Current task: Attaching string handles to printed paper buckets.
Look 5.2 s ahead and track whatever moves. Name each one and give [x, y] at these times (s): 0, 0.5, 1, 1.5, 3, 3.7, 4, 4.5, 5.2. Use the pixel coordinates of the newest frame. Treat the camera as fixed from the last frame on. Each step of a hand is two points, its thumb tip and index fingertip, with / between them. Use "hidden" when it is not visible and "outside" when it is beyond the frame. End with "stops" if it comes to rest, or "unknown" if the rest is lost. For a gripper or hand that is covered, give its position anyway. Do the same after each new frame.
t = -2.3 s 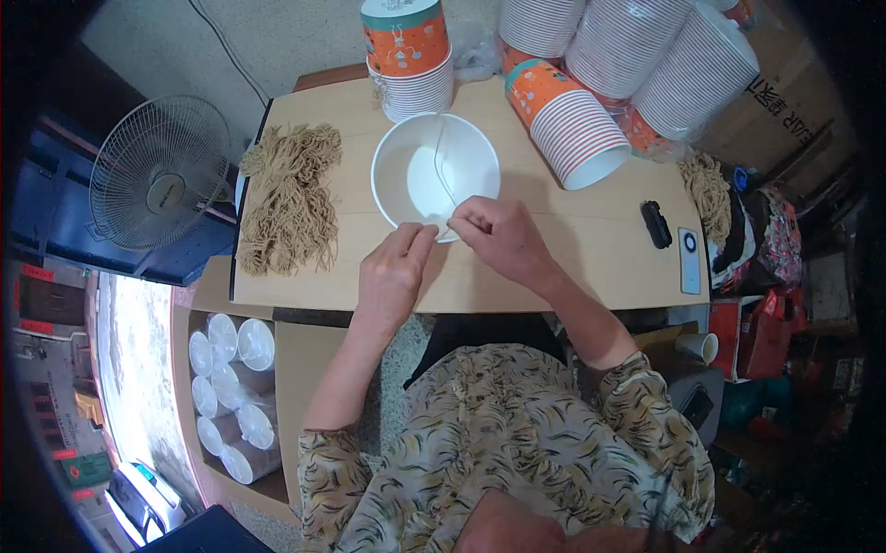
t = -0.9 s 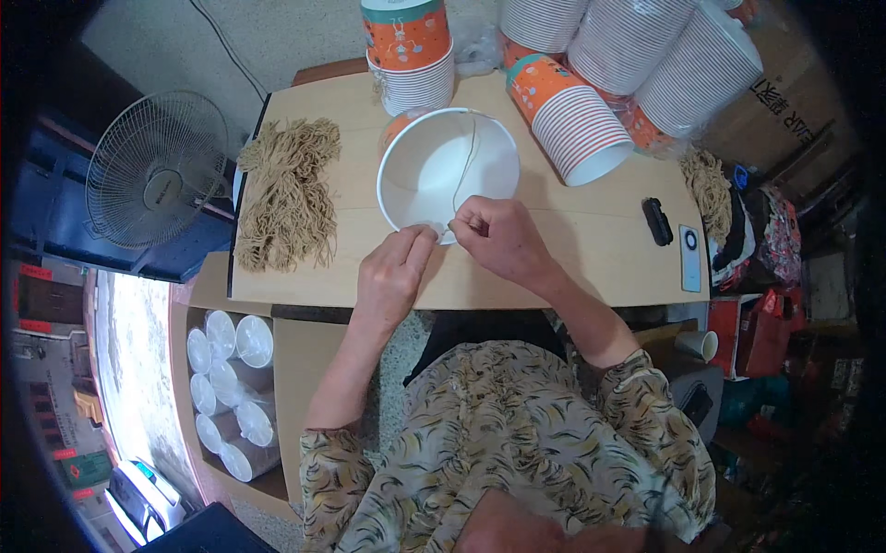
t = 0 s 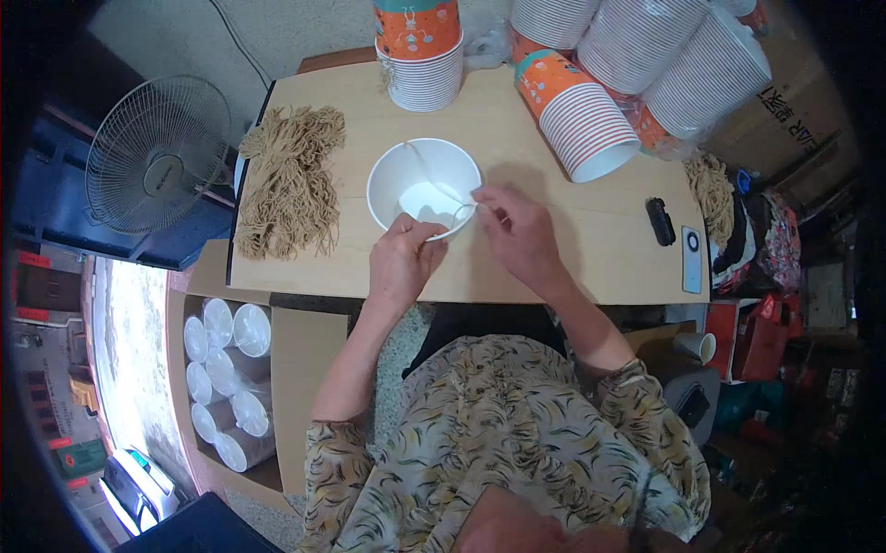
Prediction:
tan string handle: [435, 180] [431, 183] [422, 190] [429, 184] [445, 215] [448, 216] [449, 221] [455, 209] [449, 214]
left hand: [434, 244]/[440, 232] [439, 243]/[446, 230] [441, 244]/[450, 231] [456, 237]/[454, 229] [443, 225]/[447, 217] [435, 227]/[449, 221] [438, 227]/[451, 236] [448, 224]/[453, 223] [440, 225]/[439, 210]
right hand: [487, 206]/[481, 196] [454, 241]/[453, 237] [461, 246]/[463, 243] [465, 251]/[461, 247] [452, 220]/[452, 213] [458, 201]/[461, 205] [459, 204]/[464, 206] [463, 197]/[462, 199] [455, 214]/[456, 218]

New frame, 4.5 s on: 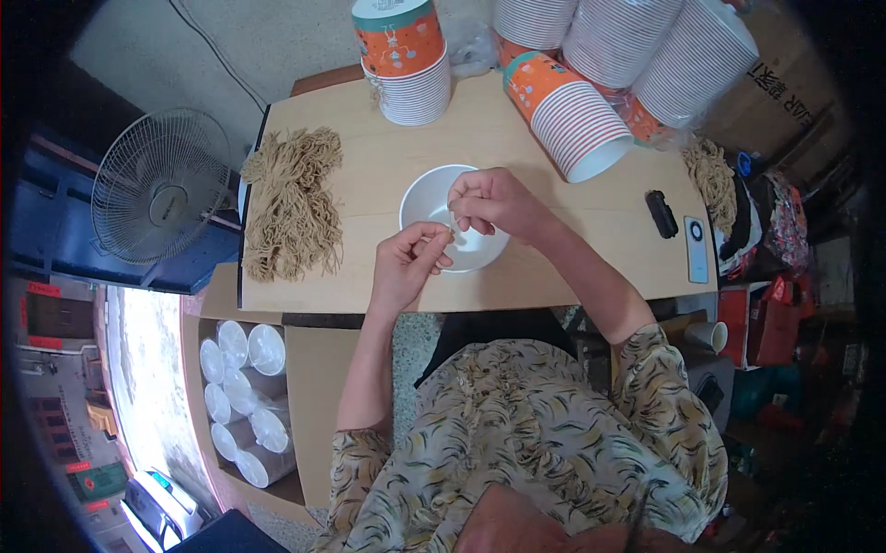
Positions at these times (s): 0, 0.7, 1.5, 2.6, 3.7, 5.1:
tan string handle: [451, 221] [446, 227] [450, 234] [456, 236] [462, 238] [466, 240]
left hand: [446, 237]/[451, 235] [438, 238]/[436, 224] [436, 235]/[437, 233] [454, 246]/[455, 236] [451, 246]/[452, 241] [460, 251]/[458, 242]
right hand: [458, 209]/[457, 211] [452, 226]/[454, 230] [456, 255]/[455, 237] [463, 236]/[463, 239] [464, 245]/[460, 242] [468, 241]/[470, 245]

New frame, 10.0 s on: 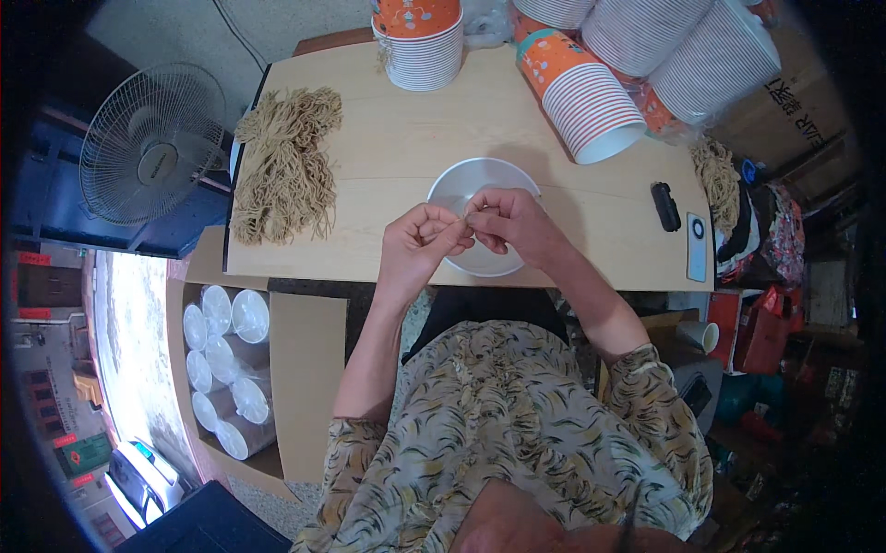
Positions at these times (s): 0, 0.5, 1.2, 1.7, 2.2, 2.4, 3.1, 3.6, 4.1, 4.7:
tan string handle: [465, 218] [465, 220] [464, 223] [469, 222] [465, 222] [465, 221] [464, 219] [470, 216] [468, 205] [481, 204]
left hand: [460, 225]/[459, 222] [455, 225]/[457, 218] [459, 229]/[458, 226] [458, 226]/[459, 224] [457, 226]/[460, 223] [456, 226]/[460, 220] [456, 227]/[465, 236] [450, 236]/[468, 224] [461, 213]/[467, 215] [438, 235]/[438, 232]
right hand: [470, 218]/[469, 222] [473, 218]/[472, 222] [467, 225]/[471, 226] [477, 214]/[479, 221] [470, 212]/[470, 223] [470, 214]/[470, 222] [473, 215]/[471, 218] [475, 210]/[475, 215] [474, 204]/[473, 208] [514, 187]/[513, 189]

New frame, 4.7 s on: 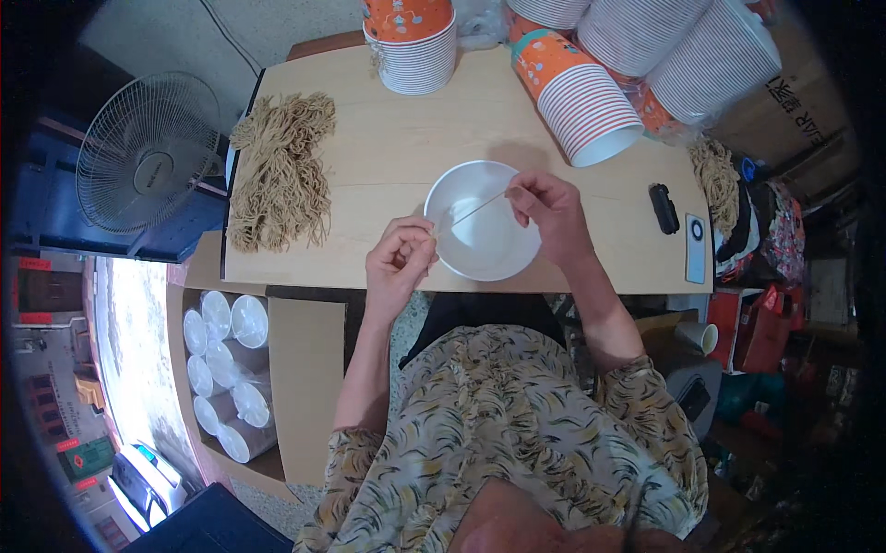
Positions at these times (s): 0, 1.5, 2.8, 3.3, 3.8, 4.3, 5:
orange printed paper bucket: [482, 220] [516, 214] outside outside [407, 8] stops
orange printed paper bucket: hidden hidden hidden hidden [634, 125] [617, 141] [624, 154]
left hand: [431, 243]/[431, 240] [476, 214]/[475, 209] outside [351, 45]/[355, 44] [530, 168]/[529, 162] [576, 159]/[572, 152] [582, 172]/[575, 164]
right hand: [507, 194]/[506, 196] [488, 146]/[471, 127] outside outside [575, 88]/[585, 63] [628, 138]/[635, 134] [633, 153]/[638, 148]

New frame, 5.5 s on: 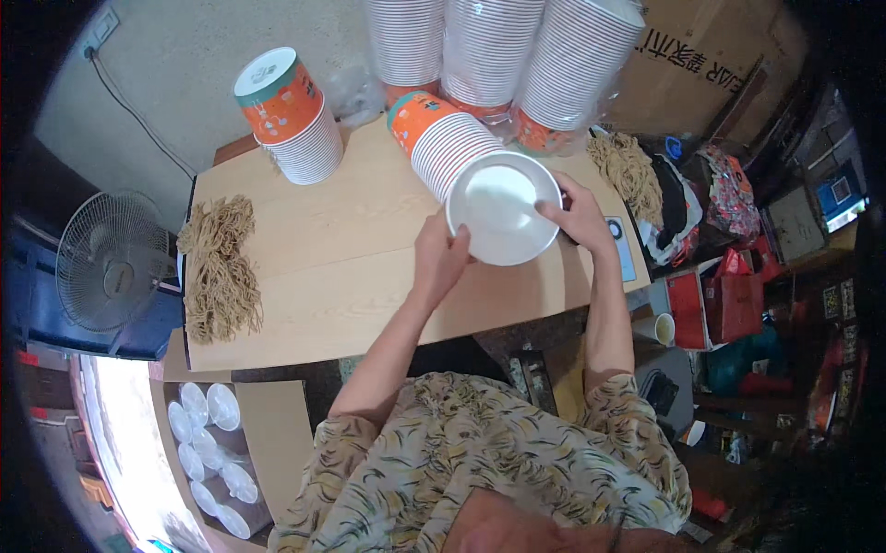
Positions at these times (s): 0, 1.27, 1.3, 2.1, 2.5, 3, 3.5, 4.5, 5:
orange printed paper bucket: [504, 207] [342, 307] [344, 308] [349, 312] [351, 312] [352, 319] [338, 292] [351, 256] [351, 256]
tan string handle: hidden hidden hidden hidden hidden hidden hidden [266, 303] [316, 328]
left hand: [467, 226]/[463, 206] [314, 308]/[325, 295] [310, 308]/[323, 295] [324, 307]/[337, 295] [329, 313]/[341, 299] [333, 316]/[344, 294] [339, 311]/[339, 295] [274, 312]/[269, 312] [376, 375]/[377, 372]
right hand: [540, 209]/[537, 176] [363, 340]/[367, 267] [366, 341]/[367, 269] [363, 354]/[358, 289] [359, 348]/[349, 290] [361, 342]/[348, 298] [377, 315]/[385, 298] [402, 328]/[399, 321] [376, 352]/[375, 356]

